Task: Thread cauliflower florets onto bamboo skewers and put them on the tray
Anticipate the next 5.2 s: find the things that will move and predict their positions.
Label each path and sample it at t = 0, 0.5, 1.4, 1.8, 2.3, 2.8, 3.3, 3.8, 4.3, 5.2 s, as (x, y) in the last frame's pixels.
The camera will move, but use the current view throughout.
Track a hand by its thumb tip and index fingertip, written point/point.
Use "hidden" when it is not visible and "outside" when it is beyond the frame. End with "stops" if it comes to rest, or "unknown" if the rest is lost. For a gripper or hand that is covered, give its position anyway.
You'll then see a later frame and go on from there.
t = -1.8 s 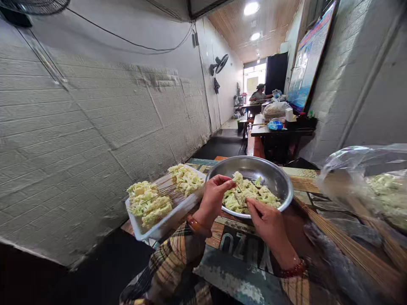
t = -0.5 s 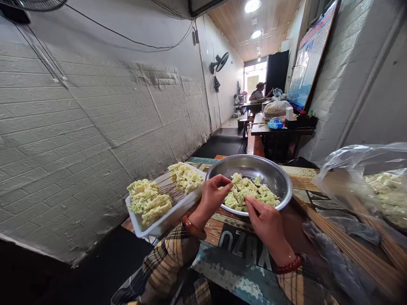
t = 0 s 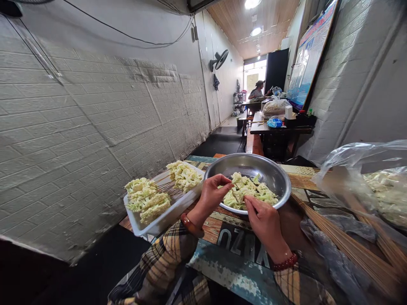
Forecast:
bamboo skewer with cauliflower: (240, 193) (242, 194) (244, 193) (247, 194) (257, 190) (263, 187) (262, 186) (260, 186) (257, 188) (248, 192)
pale cauliflower floret: (235, 180) (235, 183) (240, 182) (244, 185) (256, 182) (263, 179) (262, 180) (260, 180) (256, 182) (248, 188)
left hand: (235, 185)/(232, 186) (239, 190)/(238, 190) (242, 180)/(242, 188) (246, 183)/(244, 192) (233, 174)/(236, 177) (228, 181)/(231, 183) (229, 185)/(232, 185) (236, 174)/(240, 173) (234, 176)/(233, 178) (230, 170)/(232, 169)
right hand: (248, 200)/(241, 200) (248, 199)/(242, 200) (249, 199)/(242, 196) (251, 199)/(243, 200) (259, 194)/(254, 195) (263, 192)/(259, 192) (263, 193)/(259, 192) (261, 192)/(258, 192) (259, 193)/(254, 192) (253, 196)/(247, 200)

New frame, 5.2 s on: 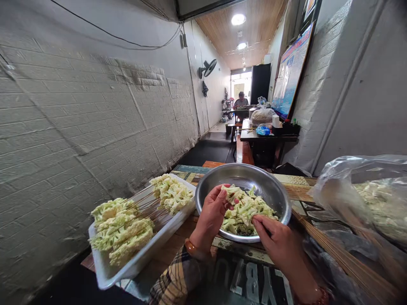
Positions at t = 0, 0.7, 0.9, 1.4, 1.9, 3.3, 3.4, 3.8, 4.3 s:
bamboo skewer with cauliflower: (250, 214) (244, 215) (244, 215) (244, 215) (243, 215) (244, 214) (243, 215) (236, 218) (239, 217)
pale cauliflower floret: (249, 210) (244, 215) (244, 215) (244, 214) (243, 214) (244, 213) (243, 214) (237, 215) (239, 214)
cauliflower floret with green stem: (231, 194) (223, 193) (222, 193) (226, 196) (226, 199) (232, 202) (231, 203) (223, 201) (225, 201)
left hand: (229, 191)/(230, 188) (222, 193)/(223, 189) (221, 193)/(222, 189) (226, 197)/(228, 193) (230, 202)/(225, 196) (234, 202)/(234, 198) (234, 202)/(233, 201) (227, 198)/(226, 200) (228, 199)/(227, 202)
right hand: (256, 221)/(249, 224) (249, 227)/(246, 228) (250, 226)/(247, 228) (250, 224)/(246, 225) (248, 226)/(245, 226) (246, 222)/(245, 225) (246, 223)/(243, 224) (243, 228)/(239, 228) (244, 228)/(238, 226)

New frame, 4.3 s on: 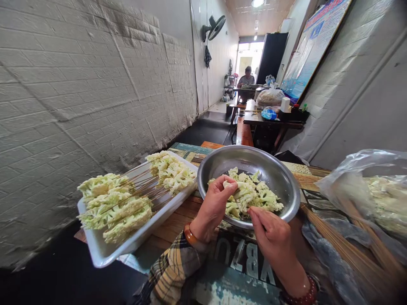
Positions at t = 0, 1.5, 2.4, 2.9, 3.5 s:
bamboo skewer with cauliflower: (246, 202) (246, 200) (270, 194) stops
pale cauliflower floret: (246, 200) (246, 198) (269, 191) stops
cauliflower floret with green stem: (235, 186) (237, 187) (267, 182) stops
left hand: (239, 184)/(236, 188) (241, 184)/(236, 188) (223, 183)/(226, 184) (223, 177)/(222, 179) (217, 178)/(224, 175)
right hand: (253, 214)/(244, 212) (250, 209)/(243, 214) (277, 203)/(267, 202) stops

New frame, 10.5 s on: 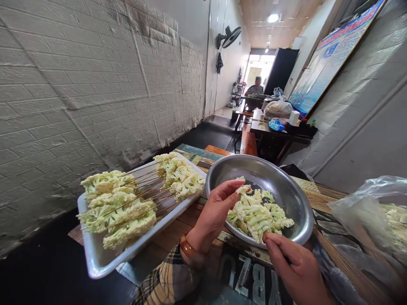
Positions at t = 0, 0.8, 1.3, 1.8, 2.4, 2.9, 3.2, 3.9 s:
pale cauliflower floret: (243, 191) (248, 195) (249, 195) (247, 191) (249, 195) stops
left hand: (244, 193)/(243, 184) (245, 194)/(251, 191) (248, 193)/(248, 191) (243, 193)/(242, 191) (246, 196)/(246, 196) stops

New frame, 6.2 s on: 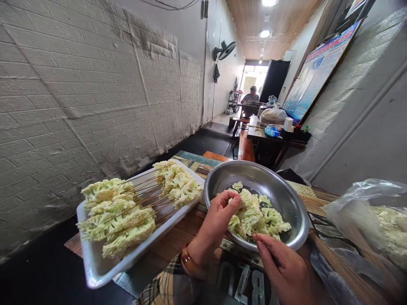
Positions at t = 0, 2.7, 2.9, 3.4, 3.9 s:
bamboo skewer with cauliflower: (251, 225) (175, 258) (143, 258) (121, 266) (127, 204)
pale cauliflower floret: (251, 220) (186, 244) (157, 242) (138, 242) (153, 199)
cauliflower floret with green stem: (248, 211) (196, 236) (167, 234) (149, 231) (165, 197)
pale cauliflower floret: (243, 200) (206, 231) (176, 228) (159, 223) (177, 197)
left hand: (242, 198)/(241, 201) outside/(154, 304) outside outside (53, 226)/(74, 217)
right hand: (259, 245)/(252, 240) (208, 301)/(205, 286) unknown

